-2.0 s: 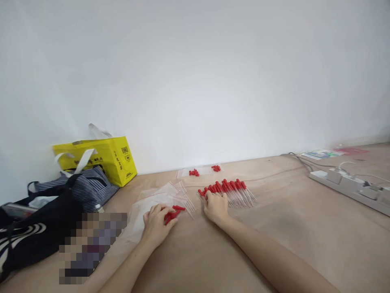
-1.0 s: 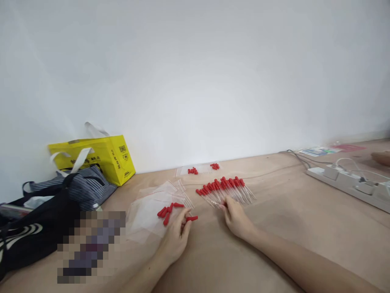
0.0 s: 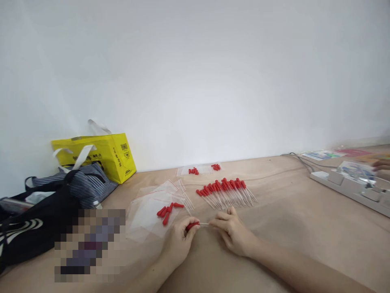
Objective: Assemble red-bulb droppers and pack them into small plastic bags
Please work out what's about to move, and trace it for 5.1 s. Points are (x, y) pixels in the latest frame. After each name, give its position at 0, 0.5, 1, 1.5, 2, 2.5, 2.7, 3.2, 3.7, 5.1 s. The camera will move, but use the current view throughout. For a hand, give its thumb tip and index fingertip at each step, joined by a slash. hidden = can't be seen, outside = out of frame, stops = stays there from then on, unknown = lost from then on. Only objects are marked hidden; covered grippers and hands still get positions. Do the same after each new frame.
red rubber bulb: (193, 225) (197, 231) (195, 227) (206, 192) (198, 190) stops
clear dropper tube: (206, 224) (208, 231) (207, 229) (210, 199) (201, 200) stops
red rubber bulb: hidden hidden hidden hidden (169, 214) (170, 212) (172, 209) (193, 225) (193, 223) (192, 229)
clear dropper tube: hidden hidden hidden hidden (189, 208) (188, 208) (188, 210) (209, 225) (207, 223) (205, 228)
left hand: (197, 225)/(200, 226) (202, 230)/(203, 237) (200, 227)/(202, 229) (175, 220)/(173, 215) (169, 217)/(171, 218) (165, 216)/(170, 212) (169, 213)/(174, 207) (192, 227)/(196, 231) (194, 225)/(200, 224) (198, 229)/(200, 228)
right hand: (219, 228)/(209, 232) (215, 229)/(213, 238) (214, 231)/(208, 234) (212, 201)/(211, 201) (202, 199)/(206, 198) (189, 212)/(194, 215) (195, 213)/(197, 217) (213, 231)/(218, 226) (215, 222)/(214, 228) (210, 227)/(207, 232)

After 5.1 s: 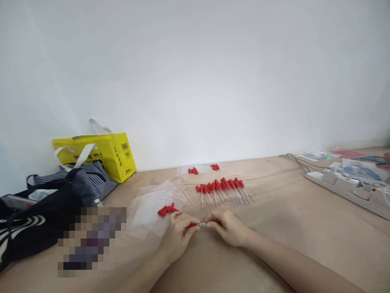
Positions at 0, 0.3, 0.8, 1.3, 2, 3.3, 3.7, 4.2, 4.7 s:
red rubber bulb: (192, 225) (196, 200) (210, 188) hidden hidden hidden hidden hidden hidden
clear dropper tube: (204, 225) (208, 208) (213, 195) hidden hidden hidden hidden hidden hidden
red rubber bulb: hidden hidden (177, 212) (183, 215) (189, 219) (194, 225) (197, 230) (193, 227) (190, 214)
clear dropper tube: hidden hidden hidden (188, 198) (211, 201) (206, 225) (207, 229) (203, 228) (204, 219)
left hand: (198, 225)/(200, 225) (192, 221)/(191, 201) (175, 214)/(180, 209) (183, 216)/(187, 218) (190, 222)/(193, 224) (198, 225)/(200, 230) (200, 230)/(202, 235) (196, 225)/(196, 234) (189, 215)/(192, 208)
right hand: (209, 224)/(206, 229) (212, 215)/(212, 221) (212, 193)/(214, 198) (192, 198)/(194, 197) (217, 205)/(214, 209) (214, 227)/(213, 235) (214, 229)/(213, 235) (209, 231)/(205, 235) (208, 220)/(206, 226)

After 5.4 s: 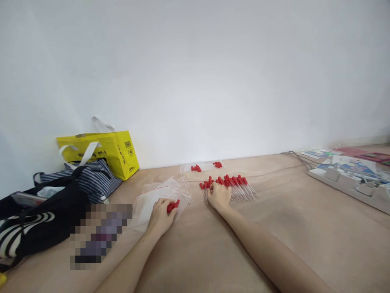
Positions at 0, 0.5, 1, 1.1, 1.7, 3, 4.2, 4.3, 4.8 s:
red rubber bulb: (170, 208) (169, 208) (168, 209) (167, 208) (195, 214) (201, 224) (214, 190) (220, 183) (219, 182)
clear dropper tube: hidden (188, 196) (187, 197) (187, 197) (222, 223) (214, 222) (222, 198) (227, 191) (222, 188)
left hand: (174, 209)/(175, 204) (171, 208)/(172, 203) (174, 208)/(174, 206) (173, 205)/(174, 208) (193, 215)/(199, 206) (205, 223)/(208, 227) (194, 211)/(193, 199) (184, 207)/(183, 196) (177, 208)/(178, 203)
right hand: (210, 189)/(211, 191) (192, 198)/(195, 200) (191, 202)/(193, 201) (193, 200)/(195, 200) (233, 223)/(233, 224) (222, 222)/(220, 229) (226, 201)/(222, 203) (229, 192)/(225, 192) (223, 188)/(222, 188)

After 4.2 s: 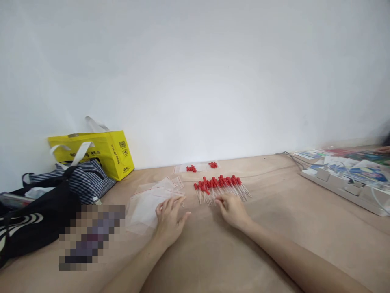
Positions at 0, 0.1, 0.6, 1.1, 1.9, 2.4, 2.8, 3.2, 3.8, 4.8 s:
red rubber bulb: (207, 190) (214, 184) (213, 183) hidden hidden hidden hidden hidden hidden hidden
clear dropper tube: (216, 199) (221, 191) (216, 189) hidden hidden hidden hidden hidden hidden hidden
red rubber bulb: hidden hidden (167, 207) (166, 208) (167, 208) (189, 216) (191, 220) (192, 217) (192, 217) (195, 222)
clear dropper tube: hidden hidden hidden (183, 201) (202, 204) (213, 221) (208, 226) (208, 214) (204, 217) (205, 222)
left hand: (187, 211)/(186, 199) (177, 208)/(176, 197) (170, 209)/(171, 204) (167, 209)/(171, 205) (169, 209)/(170, 207) (187, 218)/(190, 217) (193, 221)/(196, 219) (194, 218)/(195, 218) (196, 219)/(200, 218) (200, 223)/(200, 228)
right hand: (219, 202)/(215, 204) (222, 193)/(219, 193) (217, 189)/(216, 188) (186, 201)/(189, 202) (208, 209)/(211, 213) (229, 218)/(231, 223) (215, 227)/(218, 222) (216, 215)/(214, 218) (212, 220)/(210, 225) (211, 222)/(207, 228)

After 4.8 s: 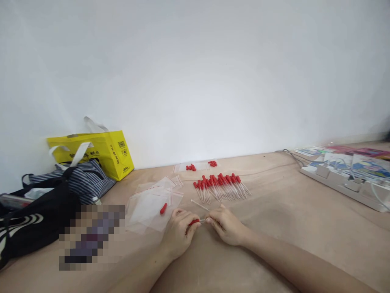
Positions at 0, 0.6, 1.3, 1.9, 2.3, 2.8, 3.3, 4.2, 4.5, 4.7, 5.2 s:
red rubber bulb: (194, 221) (220, 178) hidden hidden hidden hidden hidden hidden hidden hidden hidden
clear dropper tube: (204, 221) (226, 185) hidden hidden hidden hidden hidden hidden hidden hidden hidden
red rubber bulb: (163, 209) (164, 209) (175, 204) (188, 216) (190, 216) (190, 220) (194, 223) (203, 189) (207, 184) (207, 184) hidden
clear dropper tube: (200, 206) (200, 206) (198, 204) (207, 209) (202, 214) (201, 219) (203, 222) (212, 193) (211, 191) (210, 192) hidden
small clear zip bag: hidden hidden hidden (146, 209) (146, 209) (146, 209) (146, 209) (146, 209) (147, 208) (147, 208) (194, 229)
left hand: (198, 222)/(199, 226) (168, 207)/(169, 201) (174, 205)/(179, 202) (191, 219)/(192, 218) (193, 217)/(196, 218) (194, 219)/(195, 224) (198, 223)/(197, 229) (176, 209)/(177, 198) (164, 209)/(163, 203) (159, 207)/(162, 203) (185, 216)/(188, 210)
right hand: (210, 220)/(206, 227) (227, 186)/(225, 185) (201, 203)/(205, 203) (215, 209)/(212, 213) (211, 217)/(204, 220) (213, 222)/(208, 227) (211, 220)/(210, 226) (214, 203)/(207, 200) (215, 194)/(211, 191) (211, 194)/(209, 194) (219, 207)/(219, 208)

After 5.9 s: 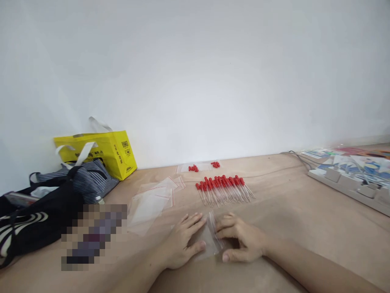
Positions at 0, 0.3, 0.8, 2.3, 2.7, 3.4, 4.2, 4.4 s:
small clear zip bag: (204, 237) (204, 233) (206, 230) (207, 231) (209, 228) stops
red-bulb dropper: hidden (244, 189) (233, 182) (209, 232) (205, 229) stops
red-bulb dropper: hidden hidden hidden (242, 184) (242, 184) (237, 181) (210, 221) (210, 221)
right hand: (223, 263)/(212, 245) (226, 273)/(208, 248) (227, 180)/(227, 180) (217, 229)/(217, 230) (229, 188)/(229, 192) (236, 172)/(235, 174) (215, 216)/(216, 220) (220, 206)/(219, 214)

